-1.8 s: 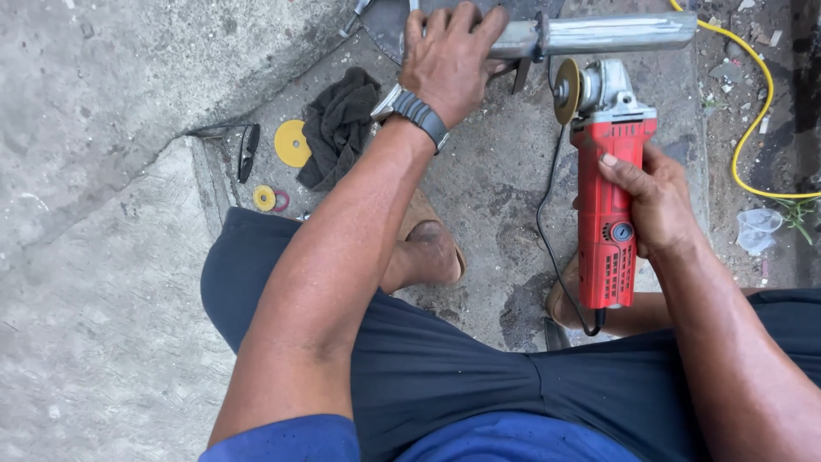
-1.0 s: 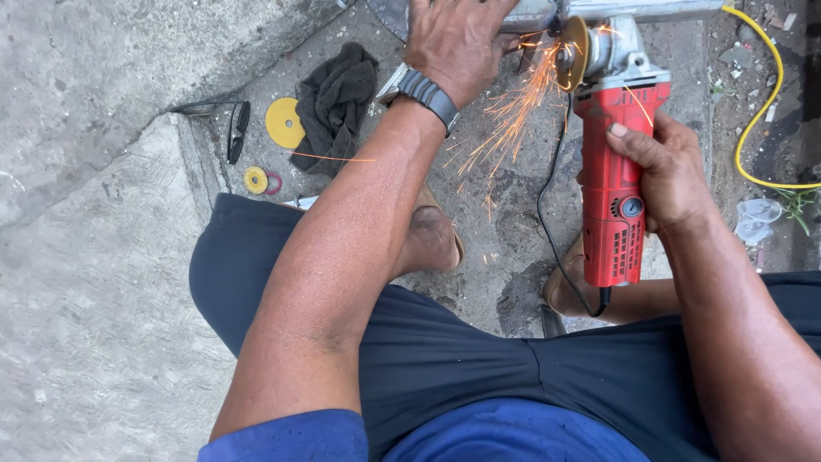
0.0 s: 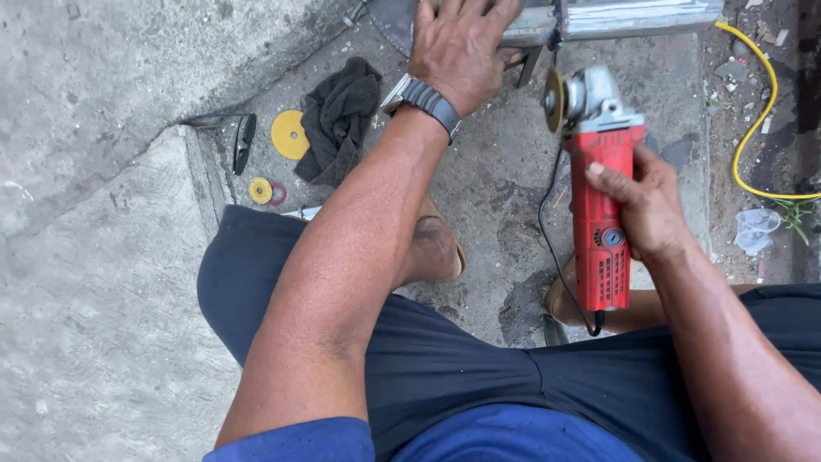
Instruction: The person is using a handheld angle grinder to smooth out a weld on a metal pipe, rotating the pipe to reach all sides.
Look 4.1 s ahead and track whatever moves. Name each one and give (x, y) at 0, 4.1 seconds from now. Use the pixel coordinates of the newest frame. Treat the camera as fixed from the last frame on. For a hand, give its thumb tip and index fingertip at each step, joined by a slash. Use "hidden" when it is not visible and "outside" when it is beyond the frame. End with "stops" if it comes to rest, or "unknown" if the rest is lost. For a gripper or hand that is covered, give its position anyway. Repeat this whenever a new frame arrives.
red angle grinder: (600, 182) (606, 163)
right hand: (592, 172)/(598, 151) (603, 152)/(606, 138)

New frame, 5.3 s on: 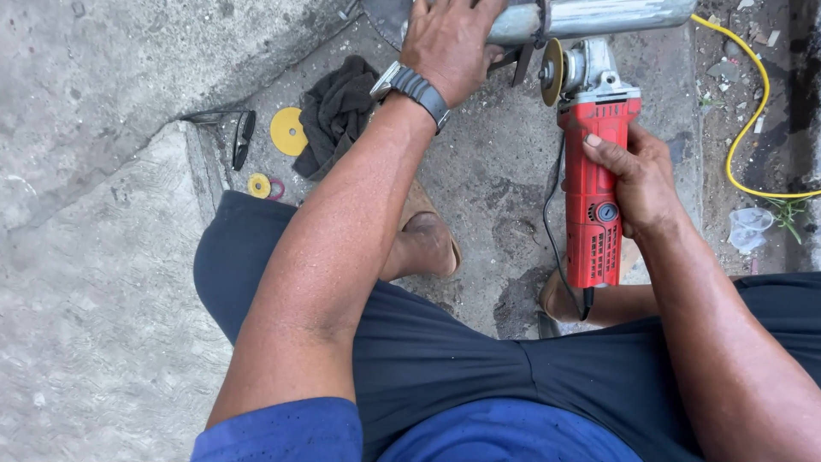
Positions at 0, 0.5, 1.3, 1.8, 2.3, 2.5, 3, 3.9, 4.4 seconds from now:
red angle grinder: (594, 160) (599, 154) (649, 125) outside (743, 135) (674, 112) (617, 76) stops
welded metal pipe: (564, 15) (570, 18) (568, 22) (568, 137) (507, 124) (514, 123) (521, 122) (521, 129) (522, 134)
left hand: (496, 48)/outside (504, 46)/(513, 2) (505, 53)/(504, 15) (536, 203)/(512, 174) (509, 175)/(510, 168) (524, 173)/(514, 161) (530, 173)/(509, 166) (536, 177)/(512, 176) (535, 179)/(512, 179)
right hand: (587, 143)/(591, 128) (594, 137)/(596, 129) (651, 113)/(650, 108) outside (695, 138)/outside (629, 142)/(735, 19) (590, 124)/outside (602, 129)/outside (597, 127)/outside

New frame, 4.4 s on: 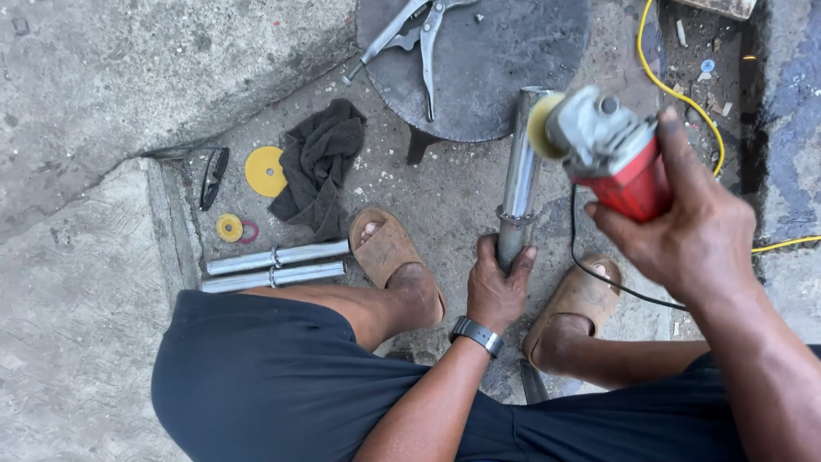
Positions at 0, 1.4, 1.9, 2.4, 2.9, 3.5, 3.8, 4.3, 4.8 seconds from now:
red angle grinder: (622, 172) (623, 185) (626, 183) (626, 179) (627, 174) (611, 217) (629, 177) (629, 180) (618, 191)
welded metal pipe: (517, 203) (517, 209) (516, 210) (514, 210) (513, 214) (514, 215) (514, 215) (508, 217) (506, 214)
left hand: (532, 252)/(505, 245) (539, 256)/(508, 258) (538, 256)/(514, 257) (529, 255)/(521, 254) (527, 259)/(509, 256) (526, 258)/(512, 251) (527, 258)/(506, 253) stops
right hand: (599, 214)/(673, 111) (601, 220)/(670, 132) (604, 221)/(674, 127) (604, 214)/(669, 124) (607, 210)/(670, 119) (596, 249)/(646, 163) (608, 217)/(673, 121) (609, 215)/(677, 126) (600, 222)/(664, 139)

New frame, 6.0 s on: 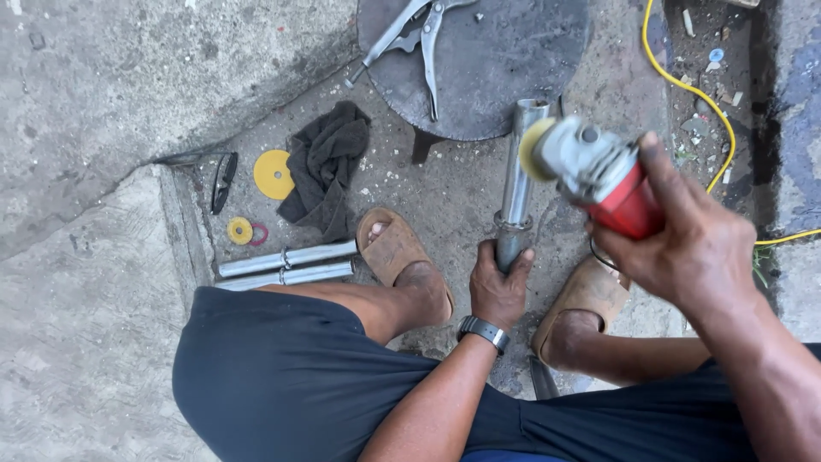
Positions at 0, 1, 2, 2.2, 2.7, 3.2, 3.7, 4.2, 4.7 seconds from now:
red angle grinder: (616, 193) (623, 176) (617, 188) (603, 221) (615, 206) (617, 195) (619, 180) stops
right hand: (600, 228)/(652, 140) (605, 209)/(659, 121) (600, 227)/(658, 144) (588, 254)/(630, 173) (598, 240)/(649, 156) (600, 229)/(652, 146) (603, 211)/(657, 129) (602, 209)/(655, 123) (600, 217)/(652, 129)

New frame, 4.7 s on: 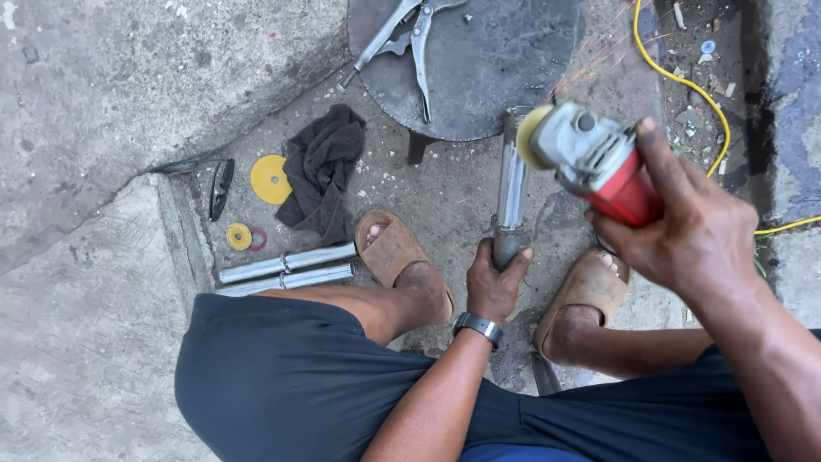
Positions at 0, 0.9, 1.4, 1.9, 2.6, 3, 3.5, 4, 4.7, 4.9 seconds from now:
red angle grinder: (616, 178) (623, 178) (616, 199) (606, 217) (610, 198) (601, 220) (614, 204) (620, 184) (593, 239) (614, 195)
right hand: (599, 215)/(650, 127) (607, 209)/(660, 123) (598, 229)/(650, 148) (593, 247)/(628, 169) (594, 234)/(642, 152) (589, 249)/(622, 174) (596, 234)/(644, 156) (606, 216)/(655, 134) (586, 270)/(607, 194) (600, 224)/(646, 146)

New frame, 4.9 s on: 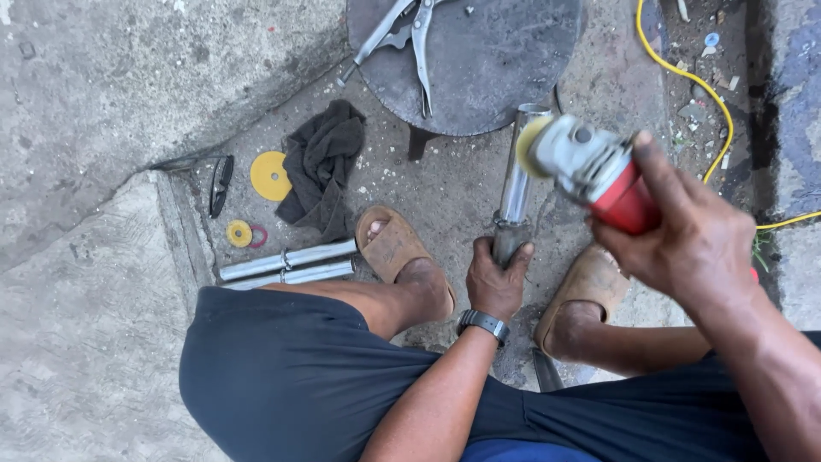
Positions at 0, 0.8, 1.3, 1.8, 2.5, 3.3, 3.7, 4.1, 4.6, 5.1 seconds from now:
red angle grinder: (614, 189) (594, 234) (606, 209) (619, 216) (618, 185) (597, 221) (598, 227) (595, 234) (599, 204) outside
left hand: (530, 247)/(501, 246) (538, 247)/(499, 250) (536, 248)/(516, 249) (529, 251)/(509, 247) (529, 247)/(501, 244) (530, 248)/(507, 245) (528, 249)/(510, 247) (526, 254)/(516, 248) (525, 251)/(520, 245) (544, 273)/(532, 265)
right hand: (601, 218)/(647, 138) (588, 261)/(608, 189) (594, 239)/(632, 161) (600, 244)/(649, 171) (604, 209)/(653, 135) (585, 237)/(618, 172) (589, 255)/(617, 181) (584, 258)/(609, 188) (588, 240)/(622, 154) outside

